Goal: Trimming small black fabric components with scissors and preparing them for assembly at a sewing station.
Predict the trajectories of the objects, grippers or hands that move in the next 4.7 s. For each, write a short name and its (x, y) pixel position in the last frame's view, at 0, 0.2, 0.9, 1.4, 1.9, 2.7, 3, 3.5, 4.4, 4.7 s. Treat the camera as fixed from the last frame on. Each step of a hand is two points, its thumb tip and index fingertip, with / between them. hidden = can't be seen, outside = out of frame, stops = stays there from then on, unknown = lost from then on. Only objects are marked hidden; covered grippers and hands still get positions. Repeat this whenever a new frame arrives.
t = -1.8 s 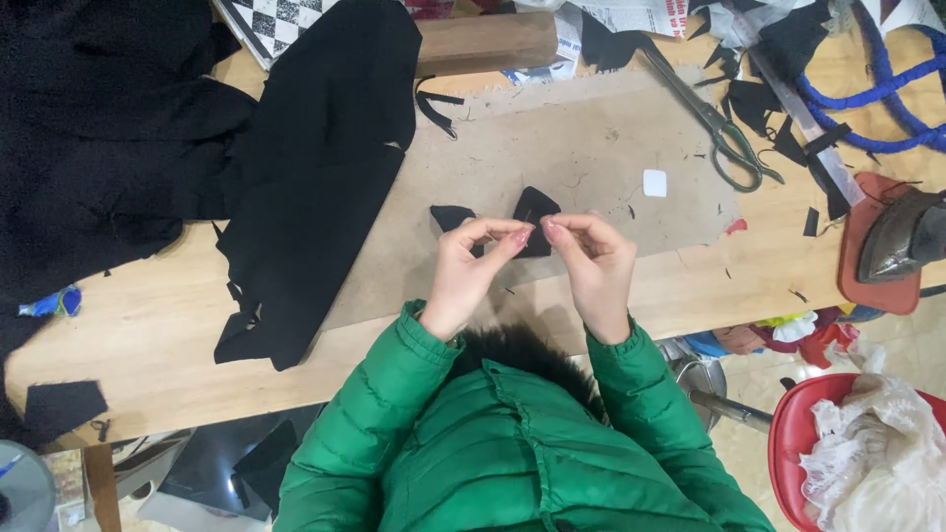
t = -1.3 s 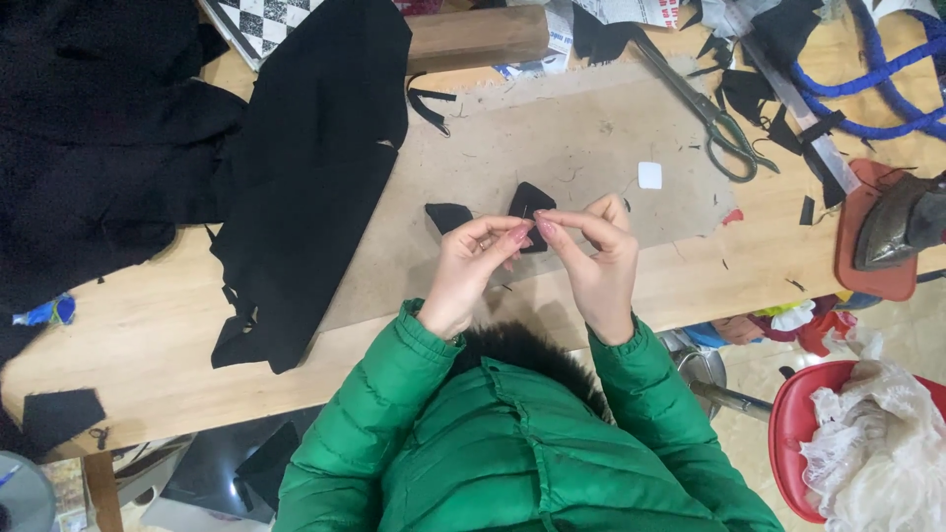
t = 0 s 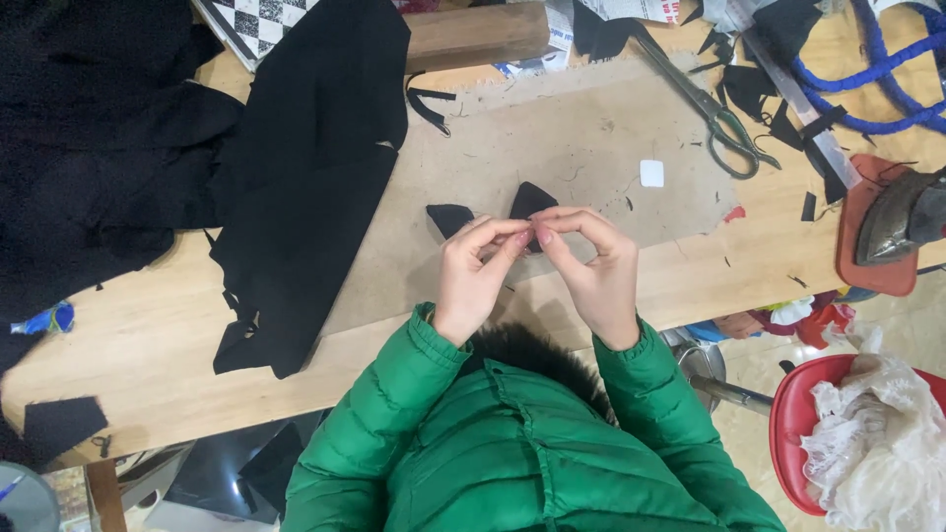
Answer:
right hand: (536, 228)/(535, 230) (538, 228)/(534, 230) (537, 230)/(535, 232) (538, 231)/(533, 231) (538, 233)/(534, 232) (541, 232)/(535, 230) (541, 230)/(536, 228) (536, 232)/(527, 230) (536, 213)/(533, 207) (532, 214)/(530, 211)

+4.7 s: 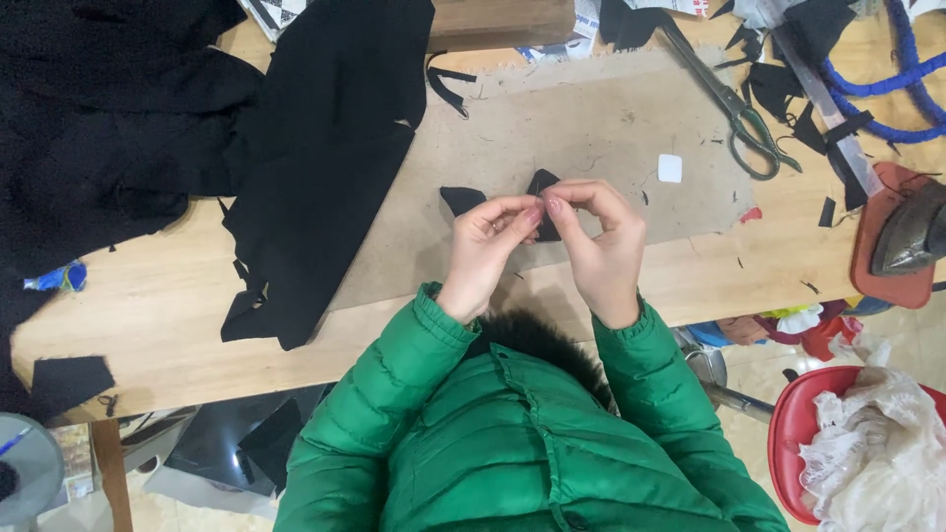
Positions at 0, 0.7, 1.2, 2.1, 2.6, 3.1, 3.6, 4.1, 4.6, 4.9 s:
thin sewing needle with thread: (541, 202) (540, 201) (539, 201) (539, 200) (539, 200) (539, 199) (541, 199) (541, 200) (551, 227) (583, 233)
left hand: (538, 210)/(541, 198) (536, 209)/(540, 196) (536, 209)/(540, 195) (533, 209)/(539, 196) (532, 208)/(539, 194) (532, 209)/(540, 194) (534, 209)/(541, 195) (533, 209)/(541, 195) (554, 237)/(568, 218) (578, 243)/(589, 235)
right hand: (550, 196)/(548, 193) (550, 198)/(550, 194) (550, 197)/(549, 195) (549, 198)/(546, 199) (551, 198)/(547, 199) (551, 199)/(546, 199) (553, 197)/(549, 198) (553, 198)/(550, 199) (556, 213)/(551, 216) (595, 225)/(588, 226)

